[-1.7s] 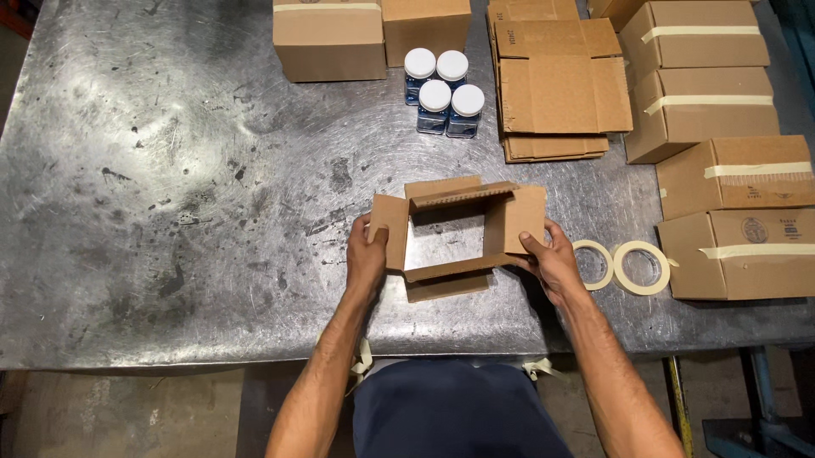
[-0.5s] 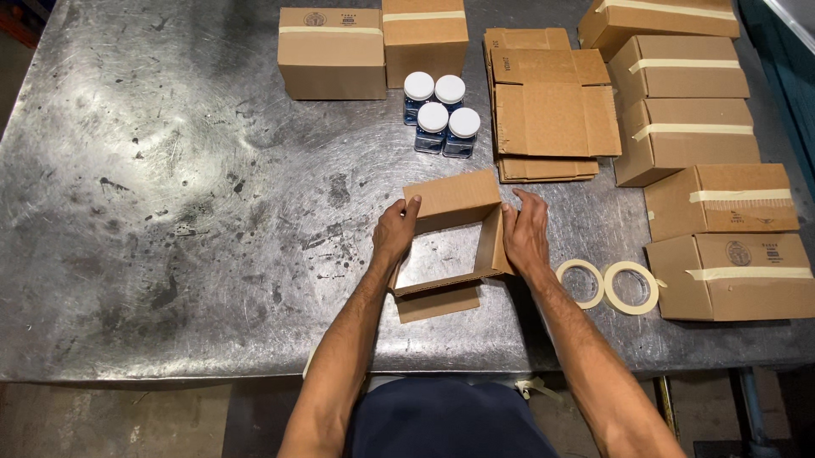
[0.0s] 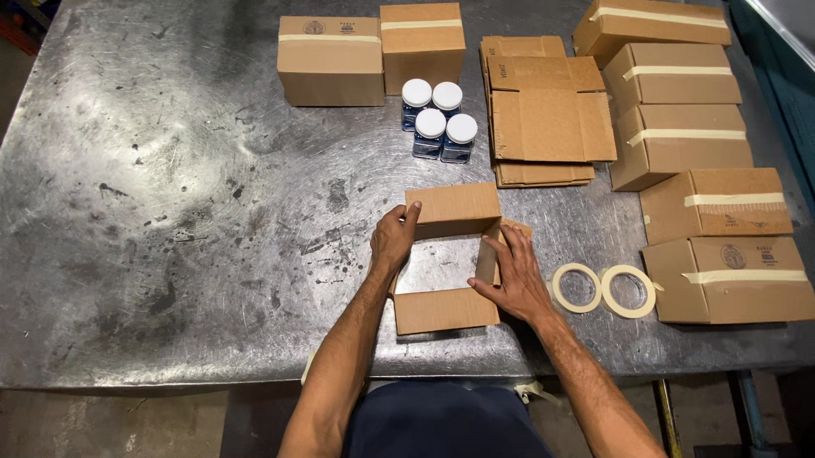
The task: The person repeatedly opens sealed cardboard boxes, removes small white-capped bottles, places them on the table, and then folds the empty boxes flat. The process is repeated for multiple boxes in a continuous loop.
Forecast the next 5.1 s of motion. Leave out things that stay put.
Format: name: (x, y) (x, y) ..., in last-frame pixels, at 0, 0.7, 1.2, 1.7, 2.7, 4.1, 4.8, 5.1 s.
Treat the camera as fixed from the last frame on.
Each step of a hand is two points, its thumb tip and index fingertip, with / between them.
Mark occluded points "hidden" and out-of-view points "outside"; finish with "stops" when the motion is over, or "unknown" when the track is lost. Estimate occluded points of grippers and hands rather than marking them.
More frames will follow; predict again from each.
small brown cardboard box: (451, 258) (453, 259) (436, 220) (430, 270) (426, 255) (429, 268) (490, 240) (543, 195)
left hand: (418, 203)/(413, 227) (388, 255)/(386, 254) (373, 272)/(386, 248) (406, 330)/(410, 310) (436, 275)/(415, 238) (382, 255)/(358, 244) (425, 215)/(398, 184) (476, 264)/(471, 253)
right hand: (468, 281)/(484, 239) (523, 248)/(521, 239) (525, 271)/(523, 244) (511, 297)/(505, 276) (440, 264)/(442, 238) (450, 282)/(476, 241) (552, 235)/(551, 229) (610, 223)/(606, 226)

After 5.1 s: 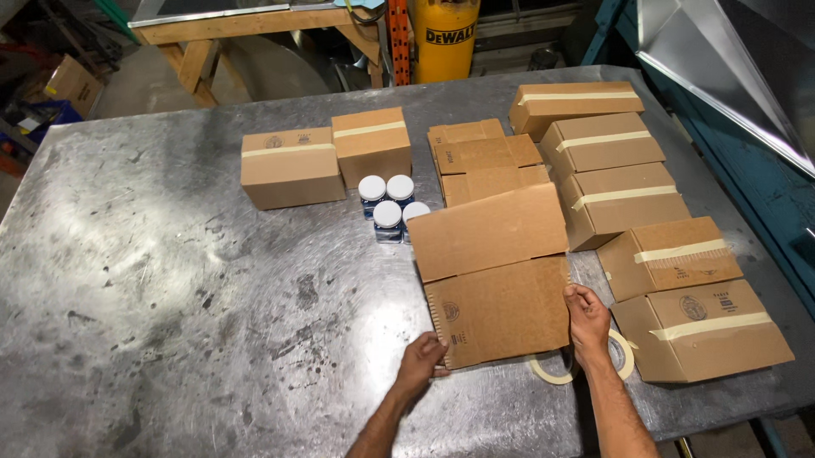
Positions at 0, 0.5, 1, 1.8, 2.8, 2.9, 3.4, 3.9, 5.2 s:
small brown cardboard box: (492, 275) (510, 196) (506, 185) (492, 177) stops
wide tan cardboard box: (293, 165) (293, 165) (293, 165) (293, 165) (287, 192) (290, 217) (400, 298) (409, 301) (409, 302)
strip of masking tape: (289, 149) (289, 149) (289, 149) (289, 149) (282, 177) (284, 203) (396, 290) (408, 295) (408, 295)
left hand: (447, 343)/(442, 331) (467, 234)/(465, 234) (465, 241)/(446, 229) (307, 234)/(320, 242) (274, 228)/(250, 214) (266, 245)/(245, 255) (377, 338)/(345, 341) (372, 329)/(353, 313) (368, 312)/(359, 315)
right hand: (565, 288)/(564, 290) (559, 255)/(567, 257) (545, 236)/(558, 240) (351, 234)/(358, 221) (332, 225)/(347, 199) (337, 249)/(348, 223) (449, 324)/(461, 312) (465, 316)/(475, 306) (462, 318)/(473, 306)

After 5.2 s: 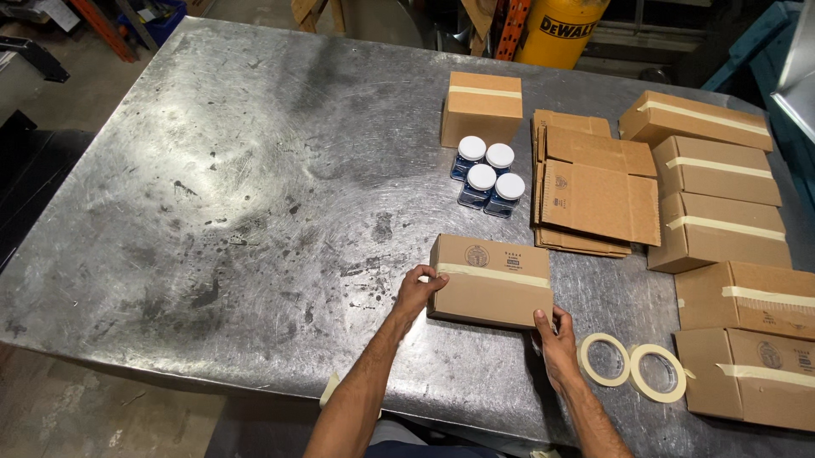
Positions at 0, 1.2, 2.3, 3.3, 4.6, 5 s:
wide tan cardboard box: (490, 281) (490, 283) (485, 281) (501, 286) stops
strip of masking tape: (493, 275) (492, 277) (488, 275) (516, 272) (650, 245) (676, 151)
left hand: (447, 278)/(436, 278) (433, 273)/(435, 276) (418, 269)/(429, 254) (514, 233)/(523, 235) (698, 201)/(703, 200) (693, 102)/(712, 95)
right hand: (540, 312)/(548, 305) (540, 319)/(556, 310) (479, 339)/(476, 304) (481, 335)/(476, 301) (486, 339)/(483, 315) (485, 338)/(480, 306)

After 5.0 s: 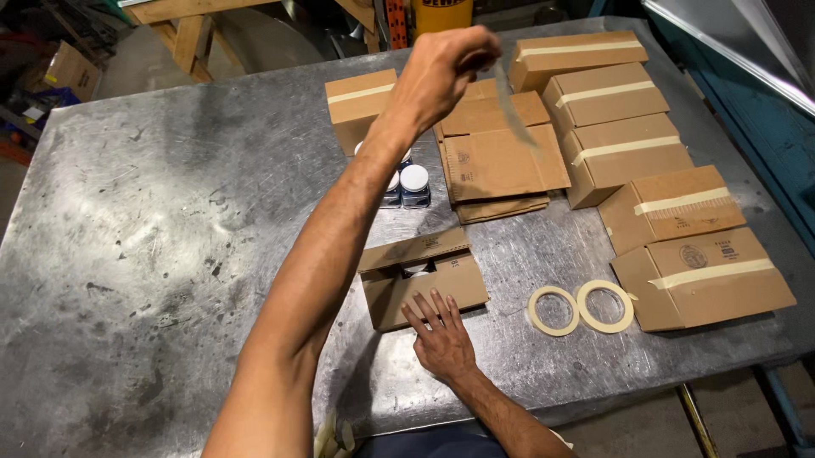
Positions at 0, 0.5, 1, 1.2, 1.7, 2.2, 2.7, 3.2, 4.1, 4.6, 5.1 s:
strip of masking tape: (508, 104) (363, 185) (249, 307) (207, 397) (267, 447) (296, 440) (280, 435) (282, 437) (280, 434) (295, 434) (295, 434)
left hand: (492, 58)/(501, 47) (371, 133)/(375, 131) (294, 264)/(294, 264) (283, 345)/(296, 313) (313, 423)/(326, 395) (335, 421)/(337, 407) (328, 412)/(326, 379) (329, 421)/(333, 407) (325, 420)/(330, 388) (338, 400)/(343, 382) (379, 313)/(373, 279)
right hand: (422, 333)/(403, 305) (427, 330)/(409, 301) (431, 317)/(417, 297) (428, 315)/(416, 298) (431, 315)/(418, 297) (432, 312)/(419, 294) (432, 311)/(420, 294) (432, 311)/(418, 293) (433, 312)/(419, 294) (429, 310)/(418, 292) (461, 299)/(460, 270)

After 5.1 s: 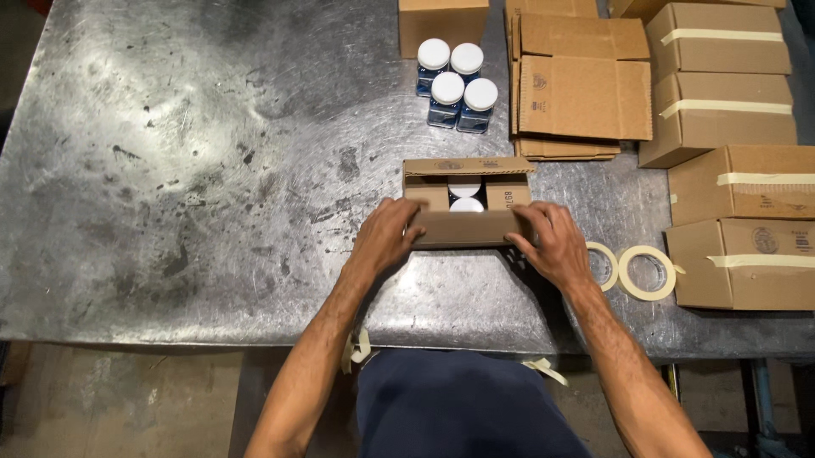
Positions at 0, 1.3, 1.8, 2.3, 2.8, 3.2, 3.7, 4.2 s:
wide tan cardboard box: (466, 204) (475, 209) (469, 218) (469, 209) (461, 210) (460, 226) (465, 233) (461, 215)
white-capped blue bottle: (466, 206) (466, 206) (466, 206) (466, 206) (466, 206) (466, 206) (473, 229) (476, 228)
left hand: (423, 235)/(423, 198) (419, 226)/(409, 183) (382, 224)/(367, 200) (457, 259)/(442, 231) (428, 271)/(426, 246) (427, 276)/(422, 261) (466, 255)/(472, 220) (464, 240)/(479, 213)
right hand: (509, 237)/(517, 207) (537, 224)/(543, 192) (555, 222)/(545, 194) (519, 186)/(518, 147) (516, 178)/(511, 154) (513, 184)/(509, 175) (529, 191)/(515, 165) (527, 191)/(515, 165)

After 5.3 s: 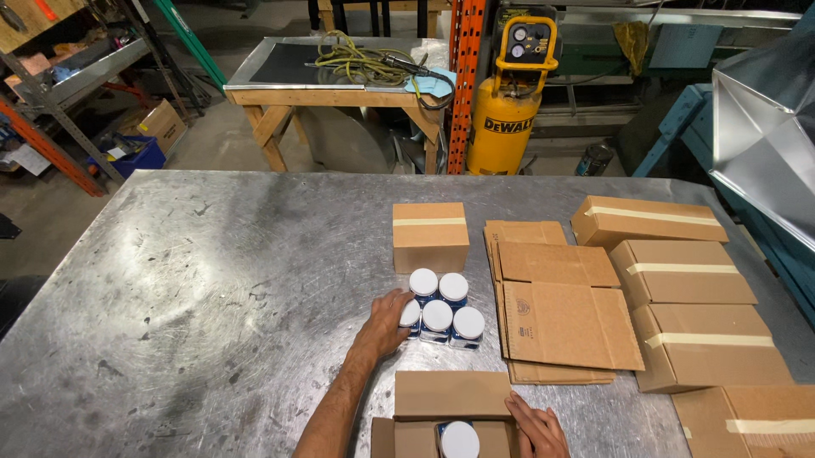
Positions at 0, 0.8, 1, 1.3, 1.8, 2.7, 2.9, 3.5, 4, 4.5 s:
wide tan cardboard box: (455, 422) outside outside outside (455, 431) (453, 436) outside outside outside outside
white-capped blue bottle: (458, 441) (464, 449) outside (459, 439) (363, 325) (389, 285) stops
left hand: (403, 330)/(413, 296) outside/(465, 418) outside/(468, 423) outside/(454, 398) (364, 333)/(367, 299) (373, 302)/(375, 274) (379, 363)/(372, 348) (377, 446)/(349, 412) (401, 451)/(404, 400) outside
right hand: (533, 429)/(510, 400) (525, 430)/(507, 398) (523, 427)/(506, 395) (523, 429)/(506, 398) (526, 427)/(508, 399) (523, 428)/(509, 398) (538, 438)/(557, 394) (552, 455)/(559, 436) (518, 445)/(506, 401) (520, 447)/(507, 401)

